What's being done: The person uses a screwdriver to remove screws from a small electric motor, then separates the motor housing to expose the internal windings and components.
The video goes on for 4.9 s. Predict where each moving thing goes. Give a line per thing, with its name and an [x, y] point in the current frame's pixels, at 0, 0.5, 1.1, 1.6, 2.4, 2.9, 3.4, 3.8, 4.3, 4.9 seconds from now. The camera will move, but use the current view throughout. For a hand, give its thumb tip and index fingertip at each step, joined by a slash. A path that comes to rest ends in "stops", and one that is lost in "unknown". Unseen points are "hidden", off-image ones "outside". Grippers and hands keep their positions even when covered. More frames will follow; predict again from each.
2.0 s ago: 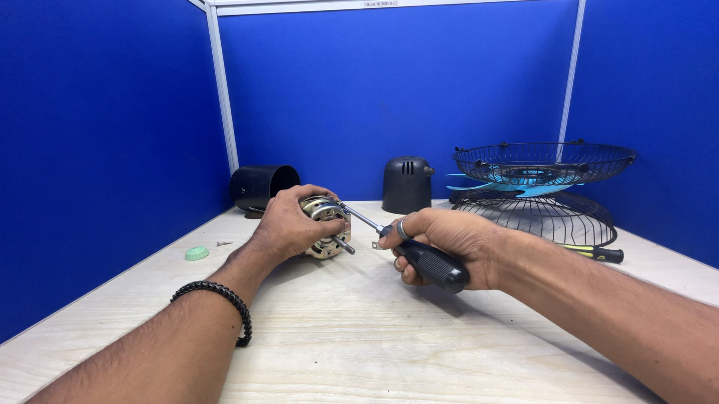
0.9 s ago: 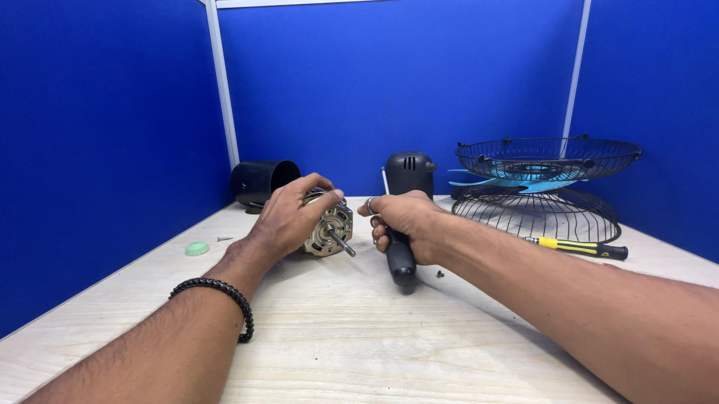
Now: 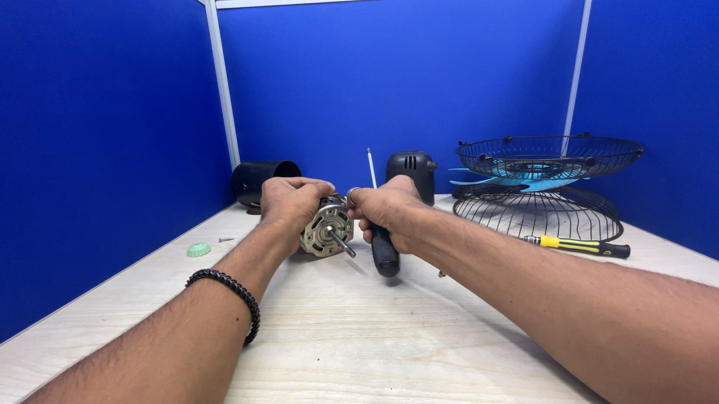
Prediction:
metal electric motor: [325, 227] [318, 224] [318, 224] [318, 224] [318, 224] [319, 224] [338, 214] [338, 220] stops
black-handled screwdriver: [380, 227] [395, 233] [393, 228] [401, 255] [399, 258] [407, 256] [415, 238] [417, 237] [419, 240] [406, 250]
metal screw: hidden [348, 202] [347, 196] [264, 238] [261, 251] [261, 251] hidden hidden hidden hidden
left hand: [327, 192]/[329, 195] [343, 184]/[341, 182] [337, 194]/[334, 186] [261, 238]/[259, 231] [263, 228]/[258, 227] [349, 228]/[324, 198] [352, 211]/[322, 184] [347, 217]/[329, 190] [359, 216]/[346, 197] [360, 220]/[347, 199]
right hand: [351, 197]/[351, 211] [366, 202]/[359, 210] [368, 191]/[357, 201] [374, 228]/[367, 236] [374, 239]/[369, 245] [386, 241]/[383, 248] [397, 223]/[394, 229] [401, 214]/[395, 226] [408, 218]/[394, 234] [400, 228]/[382, 248]

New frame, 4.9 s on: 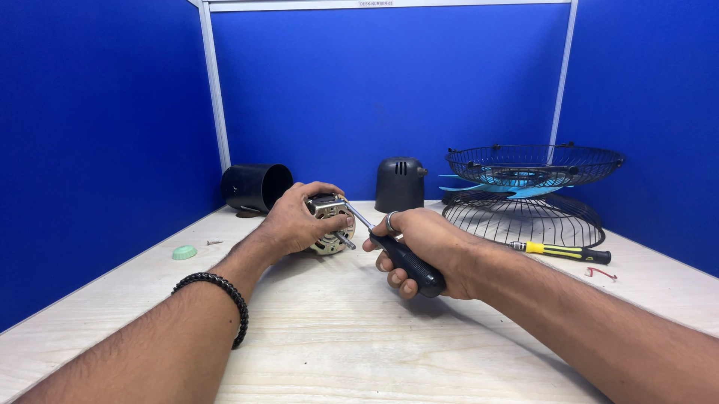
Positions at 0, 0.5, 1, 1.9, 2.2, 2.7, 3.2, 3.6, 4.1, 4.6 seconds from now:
black-handled screwdriver: [397, 251] [383, 238] [393, 252] [394, 244] [396, 241] [394, 243] [394, 249] [386, 244] [382, 250] [389, 255]
right hand: [391, 230]/[373, 250] [380, 224]/[358, 239] [381, 235]/[377, 252] [391, 226]/[378, 247] [383, 220]/[376, 244] [372, 223]/[374, 242] [373, 225]/[372, 247] [373, 227]/[374, 243] [379, 225]/[361, 242] [374, 230]/[356, 244]

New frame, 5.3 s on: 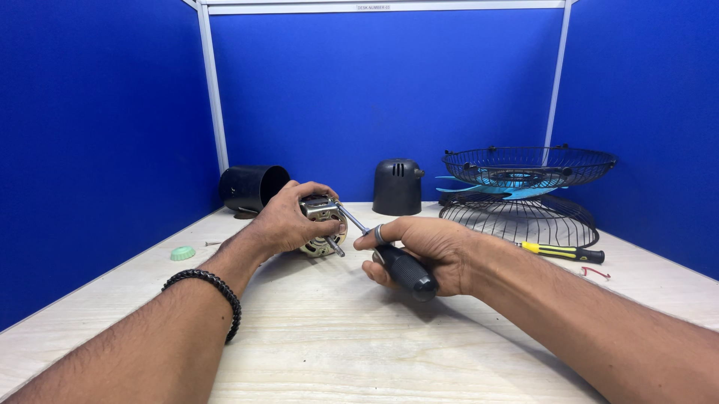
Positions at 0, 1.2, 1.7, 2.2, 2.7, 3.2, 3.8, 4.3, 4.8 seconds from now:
black-handled screwdriver: [389, 255] [387, 250] [387, 251] [385, 252] [386, 254] [387, 252] [382, 240] [386, 246] [385, 248]
right hand: [363, 238]/[369, 251] [378, 222]/[357, 242] [380, 227]/[360, 242] [380, 229]/[358, 244] [382, 231]/[356, 246] [385, 227]/[359, 241] [365, 222]/[364, 233] [373, 225]/[367, 242] [379, 224]/[365, 241]

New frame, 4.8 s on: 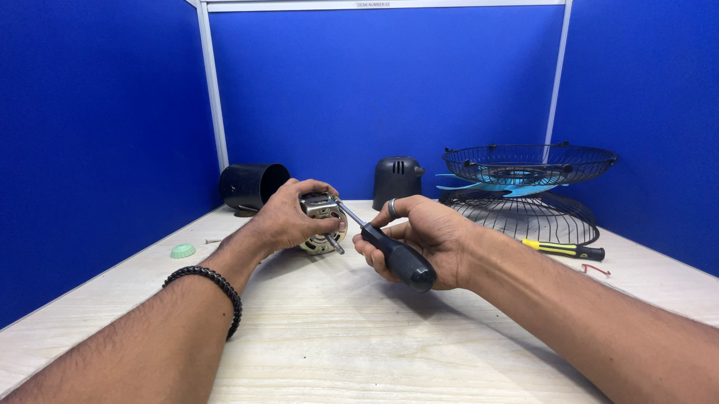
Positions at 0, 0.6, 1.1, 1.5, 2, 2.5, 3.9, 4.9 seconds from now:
right hand: [379, 221]/[365, 238] [377, 223]/[358, 237] [377, 217]/[345, 239] [360, 224]/[368, 235] [370, 219]/[372, 228] [379, 221]/[359, 237] [383, 219]/[344, 238] [383, 221]/[348, 237]

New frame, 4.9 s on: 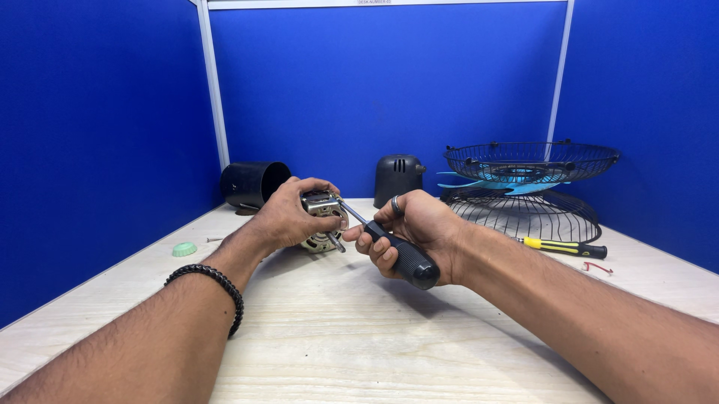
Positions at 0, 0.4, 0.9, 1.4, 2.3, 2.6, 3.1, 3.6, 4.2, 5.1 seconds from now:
black-handled screwdriver: [389, 242] [384, 237] [389, 237] [387, 237] [381, 241] [390, 246] [391, 244] [395, 252] [391, 244] [372, 226]
left hand: [342, 228]/[336, 201] [341, 227]/[336, 200] [343, 229]/[336, 201] [344, 229]/[333, 199] [339, 230]/[333, 199] [337, 230]/[330, 201] [340, 220]/[328, 198] [324, 194]/[328, 195] [326, 192]/[324, 195] [328, 184]/[329, 186]
right hand: [384, 219]/[348, 236] [378, 213]/[351, 229] [387, 217]/[351, 240] [367, 215]/[364, 233] [370, 220]/[370, 234] [359, 229]/[370, 235] [385, 221]/[361, 234] [376, 227]/[368, 240] [365, 220]/[364, 227] [344, 195]/[342, 204]

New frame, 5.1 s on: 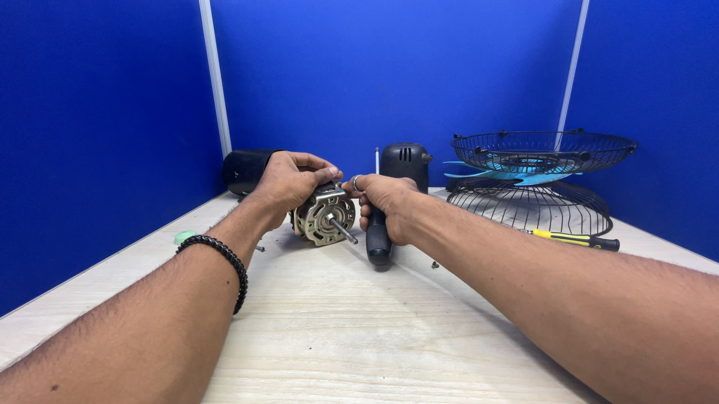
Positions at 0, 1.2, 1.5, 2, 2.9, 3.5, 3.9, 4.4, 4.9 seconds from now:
metal electric motor: [324, 214] [320, 214] [320, 214] [320, 214] [320, 214] [320, 215] [321, 213] [328, 210] [338, 212]
black-handled screwdriver: [377, 217] [389, 224] [393, 216] [400, 234] [406, 247] [410, 240] [408, 239] [409, 237] [421, 233]
metal screw: [340, 184] [353, 182] [357, 178] [260, 214] [244, 243] [242, 246] [242, 246] hidden hidden
left hand: [333, 173]/[333, 175] [348, 179]/[345, 178] [356, 173]/[355, 171] [262, 204]/[259, 206] [252, 236]/[252, 225] [317, 223]/[289, 174] [329, 222]/[308, 191] [335, 203]/[321, 198] [343, 188]/[339, 208]
right hand: [349, 184]/[347, 193] [359, 182]/[359, 194] [364, 172]/[359, 184] [374, 203]/[365, 214] [380, 234]/[384, 239] [389, 243]/[391, 225] [379, 251]/[385, 230] [384, 248]/[389, 233] [395, 241]/[403, 227]

